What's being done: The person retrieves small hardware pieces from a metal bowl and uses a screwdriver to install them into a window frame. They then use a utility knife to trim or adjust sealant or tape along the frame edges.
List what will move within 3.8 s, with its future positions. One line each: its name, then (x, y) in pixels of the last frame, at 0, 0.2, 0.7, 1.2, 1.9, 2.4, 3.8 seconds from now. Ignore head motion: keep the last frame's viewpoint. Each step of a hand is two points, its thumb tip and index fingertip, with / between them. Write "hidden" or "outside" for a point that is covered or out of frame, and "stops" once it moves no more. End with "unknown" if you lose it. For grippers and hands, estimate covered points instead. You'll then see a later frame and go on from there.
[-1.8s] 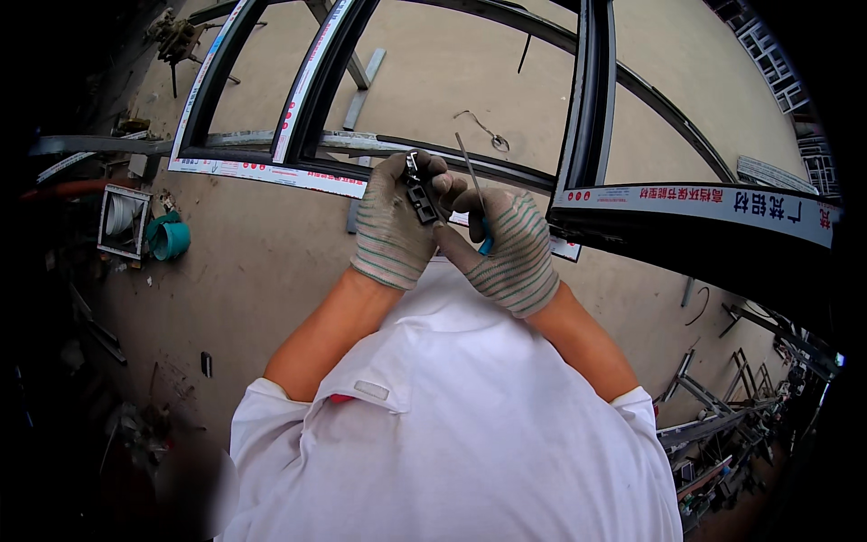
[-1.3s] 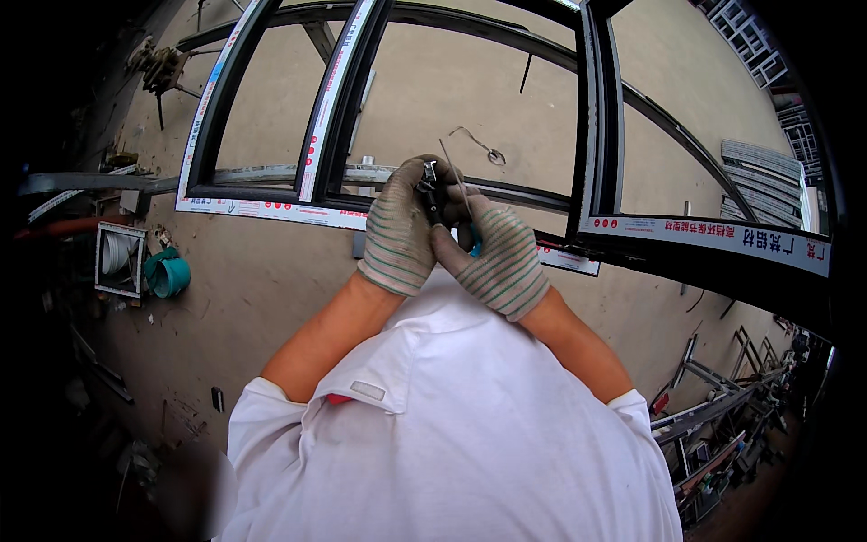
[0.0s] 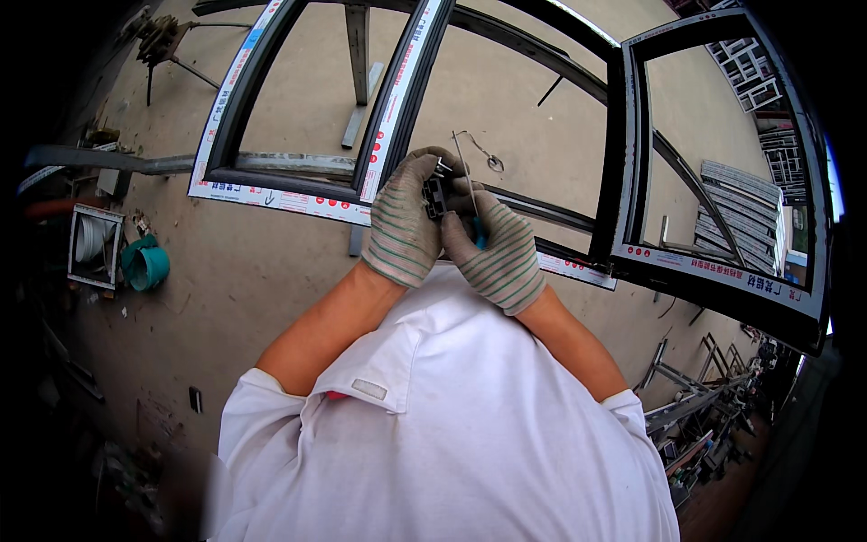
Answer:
teal T-handle hex key: (478, 225) (479, 222) (492, 215) (505, 206) (525, 231) (536, 243) (546, 215)
small black hardware block: (435, 198) (441, 195) (450, 192) (468, 184) (438, 192) (434, 201) (440, 206)
small silver hardware piece: (442, 168) (446, 167) (436, 164) (417, 190) hidden hidden hidden
left hand: (426, 155)/(447, 162) (431, 158)/(451, 163) (427, 155)/(439, 152) (415, 169)/(434, 174) (428, 175)/(442, 189) (421, 182)/(442, 198) (443, 198)/(442, 192)
right hand: (447, 220)/(455, 189) (448, 218)/(456, 188) (456, 217)/(462, 203) (470, 201)/(475, 201) (506, 231)/(500, 199) (528, 241)/(517, 224) (524, 215)/(514, 223)

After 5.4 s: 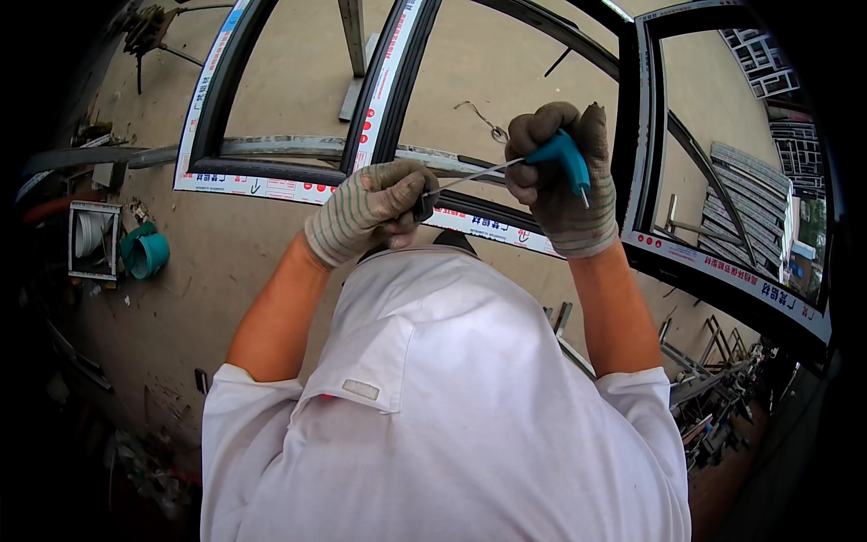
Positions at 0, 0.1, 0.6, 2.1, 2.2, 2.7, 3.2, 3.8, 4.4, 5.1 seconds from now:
teal T-handle hex key: (535, 157) (531, 150) (535, 143) (402, 130) (398, 129) (396, 141) (395, 133) (392, 125) (398, 136) (396, 148)
small black hardware block: (423, 206) (421, 203) (449, 210) hidden hidden hidden hidden hidden hidden hidden
left hand: (418, 172)/(434, 199) (417, 170)/(433, 202) (453, 199)/(446, 193) (390, 209)/(387, 181) (387, 211)/(386, 179) (375, 219)/(379, 175) (373, 216)/(378, 180) (372, 214)/(382, 180) (371, 217)/(381, 187) (368, 210)/(383, 188)
right hand: (609, 106)/(541, 135) (608, 114)/(537, 124) (548, 107)/(538, 135) (376, 115)/(402, 141) (371, 113)/(403, 142) (363, 105)/(396, 136) (365, 110)/(389, 133) (375, 120)/(394, 146) (390, 161)/(381, 144) (377, 165)/(388, 162)

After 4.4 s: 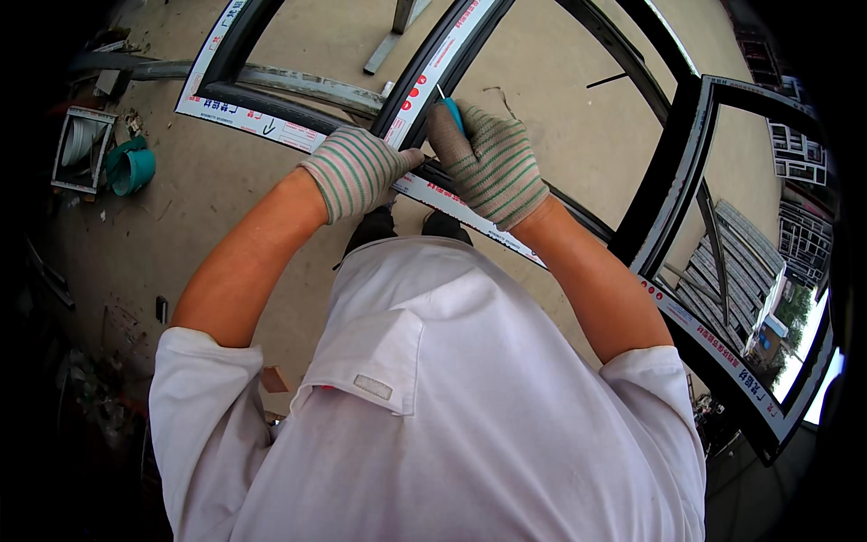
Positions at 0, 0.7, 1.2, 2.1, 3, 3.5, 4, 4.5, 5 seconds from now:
teal T-handle hex key: (452, 117) (449, 130) (474, 117) (461, 106) (454, 105) (452, 127) stops
right hand: (436, 140)/(430, 119) (424, 142)/(433, 141) (449, 133)/(449, 122) (437, 102)/(445, 126) (429, 99)/(432, 134) (421, 145)/(431, 150) (421, 155)/(433, 171) (421, 146)/(433, 161) (416, 150)/(433, 170)

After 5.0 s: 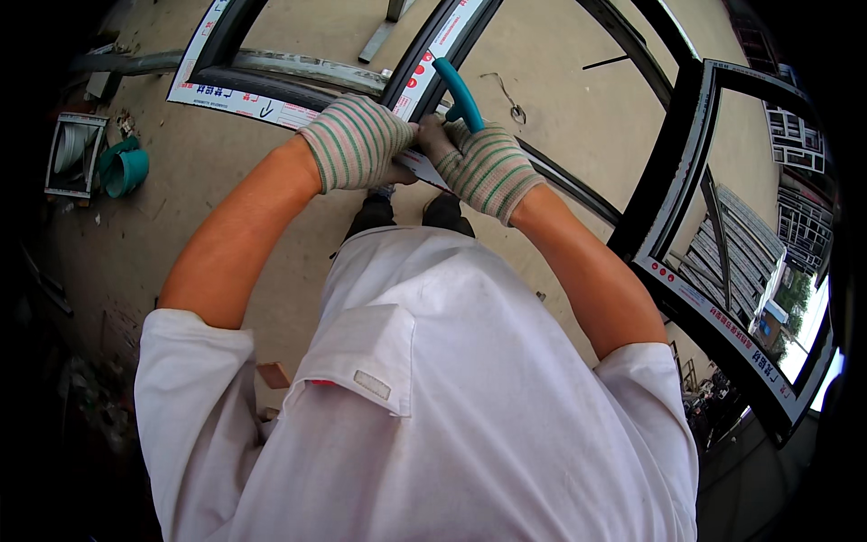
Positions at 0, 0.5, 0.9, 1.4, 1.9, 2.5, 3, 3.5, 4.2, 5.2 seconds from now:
teal T-handle hex key: (455, 110) (458, 110) (453, 108) (453, 110) (452, 105) (455, 100) (443, 92) (463, 105) stops
left hand: (400, 176)/(400, 145) (407, 179)/(414, 135) (408, 178)/(414, 133) (415, 170)/(409, 132) (439, 135)/(406, 140) (436, 139)/(407, 137) stops
right hand: (424, 129)/(440, 151) (476, 130)/(484, 68) (475, 112)/(429, 79) (436, 78)/(478, 106) (443, 70)/(473, 99) (502, 110)/(456, 74) (439, 92)/(466, 76) (466, 103)/(465, 59) (457, 84)/(457, 48) (496, 112)/(482, 77)

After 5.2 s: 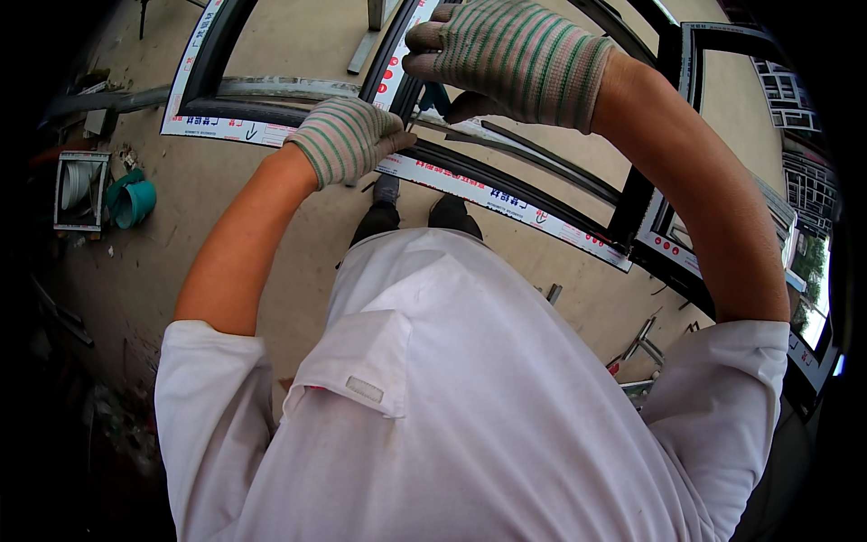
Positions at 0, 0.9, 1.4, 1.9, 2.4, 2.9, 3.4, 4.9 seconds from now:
right hand: (459, 102)/(440, 70) (425, 95)/(419, 73) (463, 101)/(444, 62) (402, 69)/(460, 87) (441, 94)/(426, 73) (448, 92)/(444, 60) (419, 75)/(464, 93) (449, 121)/(403, 79)

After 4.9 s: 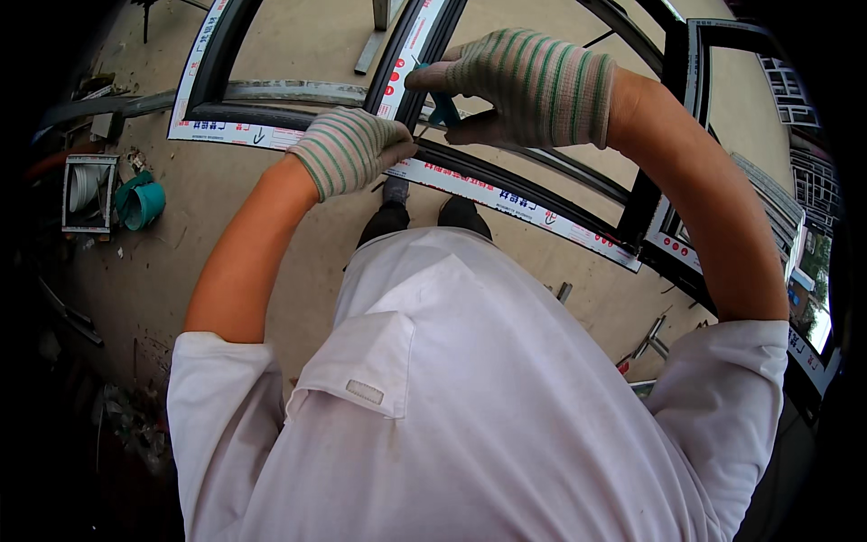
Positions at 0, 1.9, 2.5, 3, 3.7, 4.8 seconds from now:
teal T-handle hex key: (439, 111) (428, 86) (433, 106) (440, 110) (434, 92) (436, 100)
right hand: (457, 125)/(410, 83) (419, 94)/(457, 112) (458, 106)/(424, 72) (433, 76)/(436, 68) (421, 91)/(462, 94) (459, 97)/(454, 76)

